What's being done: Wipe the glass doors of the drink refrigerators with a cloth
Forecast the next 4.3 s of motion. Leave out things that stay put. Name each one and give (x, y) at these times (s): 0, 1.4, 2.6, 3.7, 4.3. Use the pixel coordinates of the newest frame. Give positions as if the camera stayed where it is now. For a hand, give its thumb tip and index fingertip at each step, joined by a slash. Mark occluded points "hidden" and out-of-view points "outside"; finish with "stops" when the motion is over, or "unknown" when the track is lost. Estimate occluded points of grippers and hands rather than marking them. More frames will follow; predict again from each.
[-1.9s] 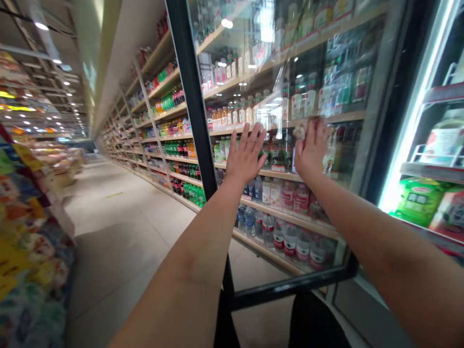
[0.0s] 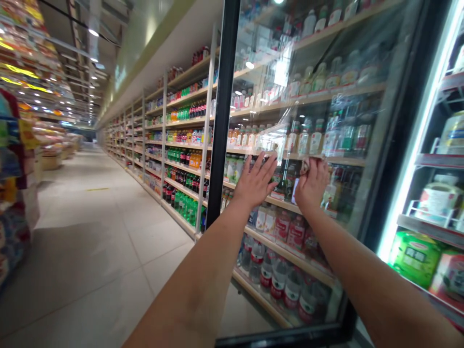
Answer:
crumpled whitish cloth: (312, 167) (294, 191) (282, 177) (262, 152) (235, 203)
left hand: (276, 183)/(279, 162) (273, 180)/(277, 161) (258, 211)/(264, 191) (257, 230)/(271, 220) (259, 251)/(269, 242)
right hand: (303, 176)/(309, 158) (292, 207)/(288, 191) (282, 188)/(279, 171) (261, 169)/(252, 152) (242, 214)/(227, 204)

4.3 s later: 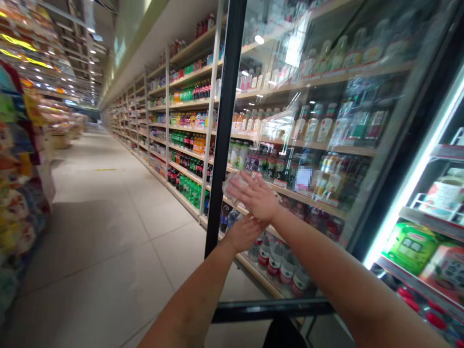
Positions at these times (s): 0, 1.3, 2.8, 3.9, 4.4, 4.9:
crumpled whitish cloth: (238, 187) (322, 192) (355, 192) (291, 146) (317, 156) (345, 171)
left hand: (259, 233)/(269, 225) (268, 162)/(275, 142) stops
right hand: (244, 198)/(230, 187) (314, 202)/(310, 188) (346, 191)/(360, 186) (283, 162)/(279, 145) (310, 163)/(316, 149) (333, 176)/(346, 167)

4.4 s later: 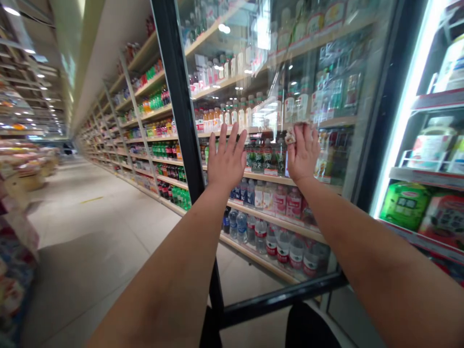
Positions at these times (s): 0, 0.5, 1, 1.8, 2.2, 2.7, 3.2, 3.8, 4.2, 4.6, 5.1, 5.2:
crumpled whitish cloth: (297, 135) (329, 145) (268, 171) (294, 138) (273, 141) (296, 106) (263, 132) (282, 117) (274, 127) (271, 139) (300, 135) (298, 130)
right hand: (291, 145)/(295, 128) (318, 153)/(329, 140) (264, 185)/(260, 169) (290, 152)/(287, 133) (271, 156)/(267, 137) (289, 120)/(293, 100) (265, 146)/(256, 127) (276, 133)/(274, 110) (270, 141)/(266, 118) (271, 154)/(263, 137) (292, 148)/(295, 127) (291, 144)/(296, 122)

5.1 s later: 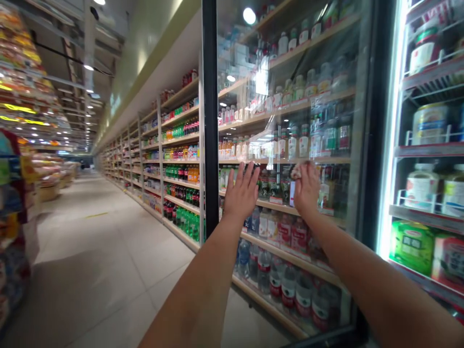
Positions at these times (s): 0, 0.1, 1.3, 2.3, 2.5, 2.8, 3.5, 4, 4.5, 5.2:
crumpled whitish cloth: (302, 172) (300, 169) (290, 176) (269, 195) (268, 202) (284, 187) (281, 190) (289, 196) (289, 217) (286, 233)
right hand: (295, 182)/(297, 166) (294, 179)/(298, 162) (287, 188)/(286, 169) (271, 209)/(264, 193) (269, 215)/(259, 201) (283, 199)/(278, 181) (283, 201)/(274, 185) (284, 211)/(280, 194) (286, 228)/(282, 210) (282, 248)/(274, 231)

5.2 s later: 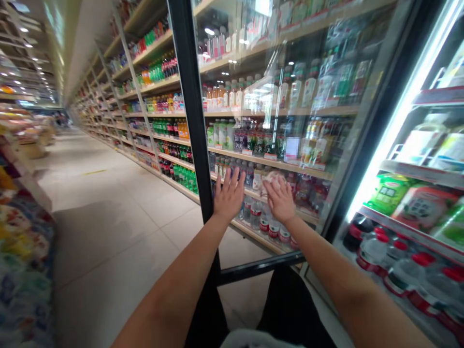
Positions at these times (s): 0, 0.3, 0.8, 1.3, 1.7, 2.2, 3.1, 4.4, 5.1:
crumpled whitish cloth: (274, 184) (262, 202) (270, 186) (276, 177) (282, 134) (272, 115) (274, 107) (279, 115) (269, 126)
left hand: (242, 190)/(245, 173) (243, 199)/(244, 184) (243, 197)/(243, 182) (242, 190)/(241, 174) (245, 130)/(246, 112) (249, 121)/(250, 96) (247, 122)/(249, 96) (249, 123)/(244, 95) (274, 146)/(285, 125)
right hand: (269, 197)/(263, 183) (263, 207)/(253, 196) (269, 197)/(262, 184) (275, 187)/(270, 173) (274, 144)/(278, 128) (266, 127)/(267, 105) (271, 123)/(265, 101) (272, 124)/(274, 102) (262, 144)/(258, 123)

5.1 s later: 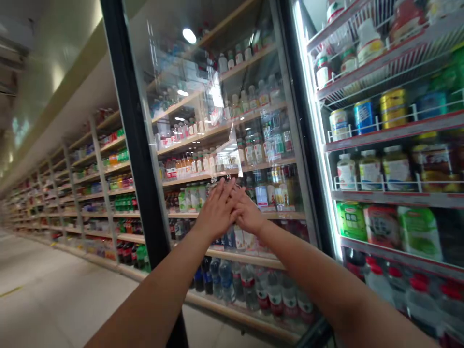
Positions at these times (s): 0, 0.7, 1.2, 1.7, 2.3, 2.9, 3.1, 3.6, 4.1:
crumpled whitish cloth: (230, 193) (222, 169) (250, 185) (243, 217) (230, 189) (226, 164) (248, 217) (237, 241) (223, 266)
left hand: (239, 210)/(243, 190) (229, 172)/(231, 155) (254, 188)/(260, 172) (249, 221)/(261, 207) (236, 194)/(241, 177) (235, 167)/(228, 145) (248, 217)/(256, 201) (236, 241)/(240, 220) (227, 263)/(229, 242)
right hand: (227, 211)/(220, 193) (269, 197)/(270, 181) (270, 198)/(273, 182) (270, 198)/(271, 183) (270, 198)/(272, 183) (271, 197)/(274, 182) (272, 197)/(275, 182) stops

